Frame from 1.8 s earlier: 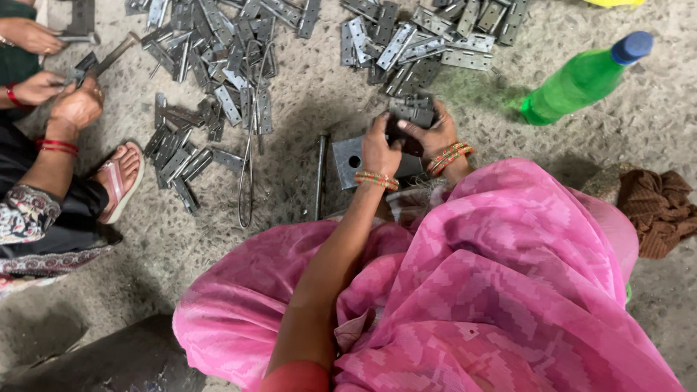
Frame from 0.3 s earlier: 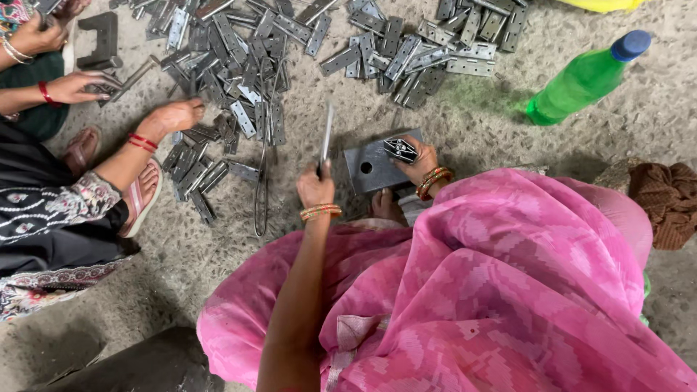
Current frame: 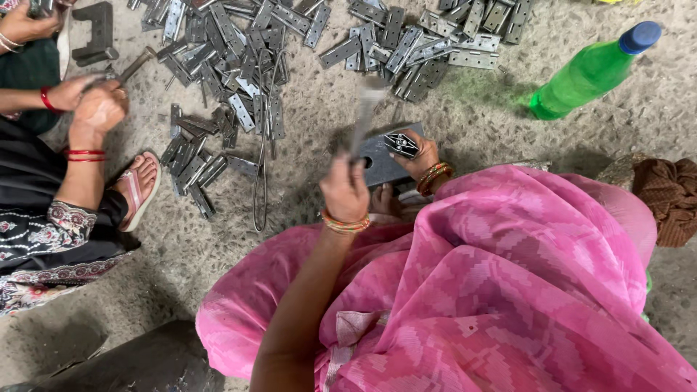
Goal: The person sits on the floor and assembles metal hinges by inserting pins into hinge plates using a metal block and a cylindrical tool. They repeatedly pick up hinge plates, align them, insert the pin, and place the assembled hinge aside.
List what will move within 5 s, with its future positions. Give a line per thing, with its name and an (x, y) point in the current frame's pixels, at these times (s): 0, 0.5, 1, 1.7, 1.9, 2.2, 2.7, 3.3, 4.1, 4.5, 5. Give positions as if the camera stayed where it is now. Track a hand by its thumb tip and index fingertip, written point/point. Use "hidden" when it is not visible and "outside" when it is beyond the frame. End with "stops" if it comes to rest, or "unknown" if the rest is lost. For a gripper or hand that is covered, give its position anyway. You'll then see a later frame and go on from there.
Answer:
steel bolt-like striking rod: (362, 125) (352, 119) (378, 125) (394, 148) (378, 129) (393, 146) (330, 152) (329, 172) stops
stack of metal hinges: (401, 144) (400, 144) (401, 145) (405, 144) (404, 144) (422, 136) (427, 121) (444, 124) (403, 162) (173, 227) hidden
left hand: (356, 163)/(349, 151) (351, 164)/(343, 152) (367, 168)/(360, 154) (382, 177)/(376, 163) (368, 168)/(364, 154) (394, 168)/(387, 161) (347, 153)/(348, 151) (391, 133)/(378, 132) (432, 188)/(429, 168) (212, 240)/(204, 220) (125, 228)/(134, 213)
right hand: (391, 153)/(394, 133) (391, 155)/(396, 136) (391, 154)/(395, 134) (390, 153)/(396, 133) (390, 151)/(396, 132) (404, 143)/(411, 122) (411, 124)/(417, 107) (439, 105)/(444, 94) (402, 174)/(384, 152) (424, 144)/(405, 116) (504, 78)/(496, 54)

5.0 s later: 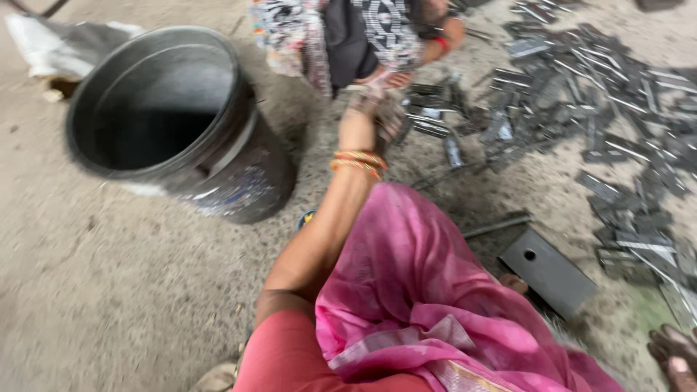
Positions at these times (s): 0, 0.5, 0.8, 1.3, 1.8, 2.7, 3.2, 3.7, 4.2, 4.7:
steel hinge with pin: hidden hidden hidden hidden hidden hidden (556, 252) (535, 255) (522, 287) (534, 290)
left hand: (378, 92)/(387, 93) outside outside outside unknown
right hand: (671, 346)/(684, 326) outside outside outside outside (588, 318)/(598, 317) (568, 303)/(577, 302) (555, 299)/(564, 299) (531, 289)/(539, 298) (540, 292)/(541, 294)

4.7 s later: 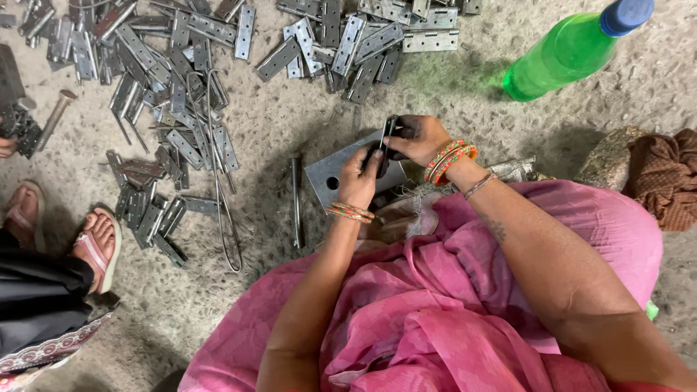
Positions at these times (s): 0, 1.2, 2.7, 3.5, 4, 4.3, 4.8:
steel hinge with pin: (387, 142) (348, 146) (419, 114) hidden hidden hidden hidden
steel hinge with pin: hidden hidden (364, 78) (358, 88) (319, 102) (335, 144) (338, 151)
left hand: (379, 152)/(380, 145) (340, 147)/(338, 146) (401, 139)/(402, 144) (357, 111)/(342, 93) (319, 116)/(318, 115) (335, 156)/(324, 148) (350, 163)/(333, 161)
right hand: (388, 140)/(393, 133) (407, 102)/(402, 102) (408, 112)/(412, 106) (418, 98)/(418, 95) (419, 93)/(419, 87) (413, 94)/(413, 88) (413, 94)/(413, 88)

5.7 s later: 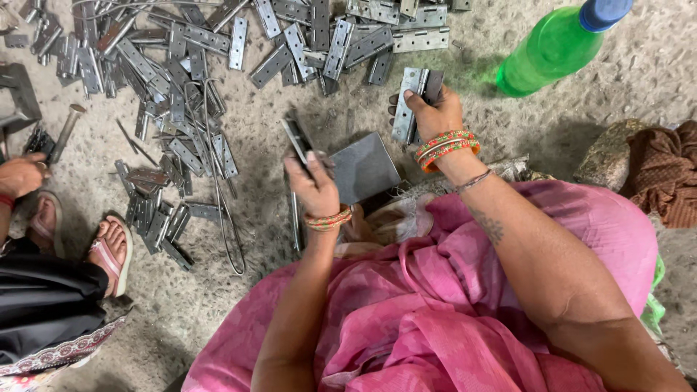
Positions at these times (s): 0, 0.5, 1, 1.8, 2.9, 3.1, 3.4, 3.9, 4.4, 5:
bunch of opened metal hinges: (416, 103) (418, 103) (416, 106) (402, 116) (460, 84) (458, 82) (453, 77) (443, 78) (434, 81) (429, 86)
steel hinge with pin: (300, 144) (343, 152) (332, 149) hidden hidden hidden hidden hidden hidden hidden
steel hinge with pin: hidden hidden hidden hidden (376, 71) (362, 81) (329, 108) (354, 160) (362, 167) (335, 143)
left hand: (318, 156)/(319, 155) (342, 162)/(344, 170) (338, 160)/(341, 163) (367, 132)/(362, 130) (363, 86)/(362, 67) (359, 98)/(353, 79) (327, 126)/(318, 109) (348, 174)/(342, 158) (350, 174)/(345, 159) (329, 143)/(324, 139)
right hand: (407, 94)/(407, 87) (409, 95)/(408, 87) (407, 98)/(407, 90) (413, 84)/(395, 94) (450, 66)/(461, 56) (447, 65)/(457, 58) (442, 61)/(451, 53) (431, 63)/(441, 55) (424, 68)/(434, 57) (418, 71)/(427, 62)

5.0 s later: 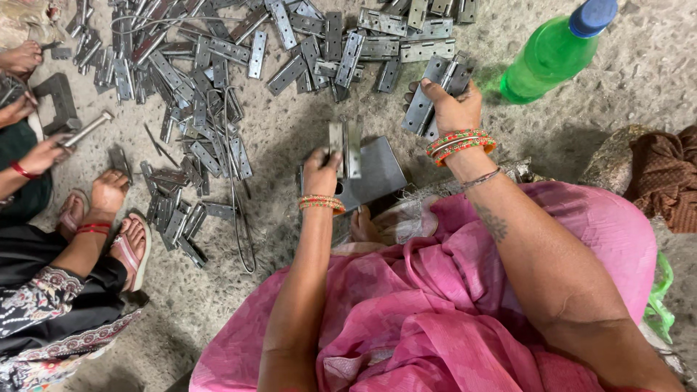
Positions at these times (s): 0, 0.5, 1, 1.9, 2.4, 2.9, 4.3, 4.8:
bunch of opened metal hinges: (436, 95) (427, 102) (466, 92) (448, 100) (442, 101) (439, 103) (435, 106) (435, 107)
steel hinge with protruding pin: hidden hidden hidden (328, 104) (350, 158) (359, 162) (283, 150) (283, 150)
left hand: (339, 149)/(335, 146) (369, 95)/(369, 89) (395, 91)/(384, 70) (330, 124)/(325, 117) (358, 175)/(341, 169) (347, 158)/(354, 164) (338, 165)/(338, 162) (346, 168)/(347, 165)
right hand: (425, 80)/(434, 72) (419, 84)/(427, 77) (471, 67)/(473, 63) (448, 78)/(454, 75) (438, 83)/(443, 80) (435, 85)/(439, 81) (431, 88)/(435, 85) (430, 90)/(435, 87)

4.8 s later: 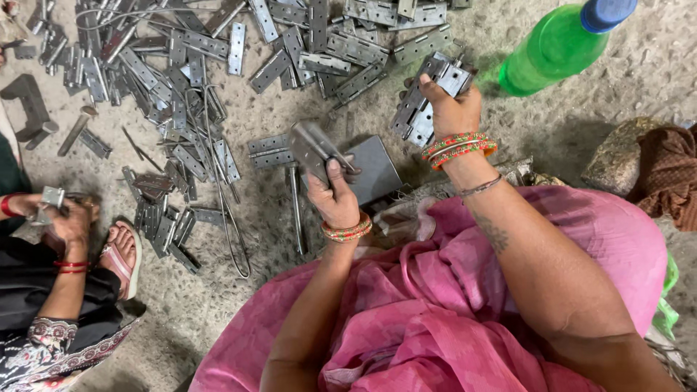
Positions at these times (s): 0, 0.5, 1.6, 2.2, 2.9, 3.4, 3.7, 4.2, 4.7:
bunch of opened metal hinges: (430, 98) (425, 104) (410, 121) (441, 91) (452, 91) (436, 84) (438, 87) (450, 102) (402, 160)
steel hinge with pin: (319, 152) (341, 129) (356, 124) hidden hidden hidden hidden hidden hidden
steel hinge with pin: hidden hidden (363, 80) (363, 80) (360, 91) (334, 132) (318, 125) (334, 142) (364, 173)
left hand: (339, 165)/(340, 162) (349, 152)/(353, 157) (352, 142)/(352, 139) (351, 116)/(343, 99) (354, 108)/(354, 95) (333, 147)/(322, 139) (332, 141)/(320, 140) (342, 153)/(329, 147) (367, 182)/(351, 172)
right hand: (425, 80)/(429, 76) (410, 86)/(419, 83) (392, 103)/(399, 104) (432, 79)/(438, 72) (440, 75)/(450, 67) (433, 61)/(436, 62) (434, 65)/(442, 58) (449, 84)/(450, 82) (396, 132)/(393, 141)

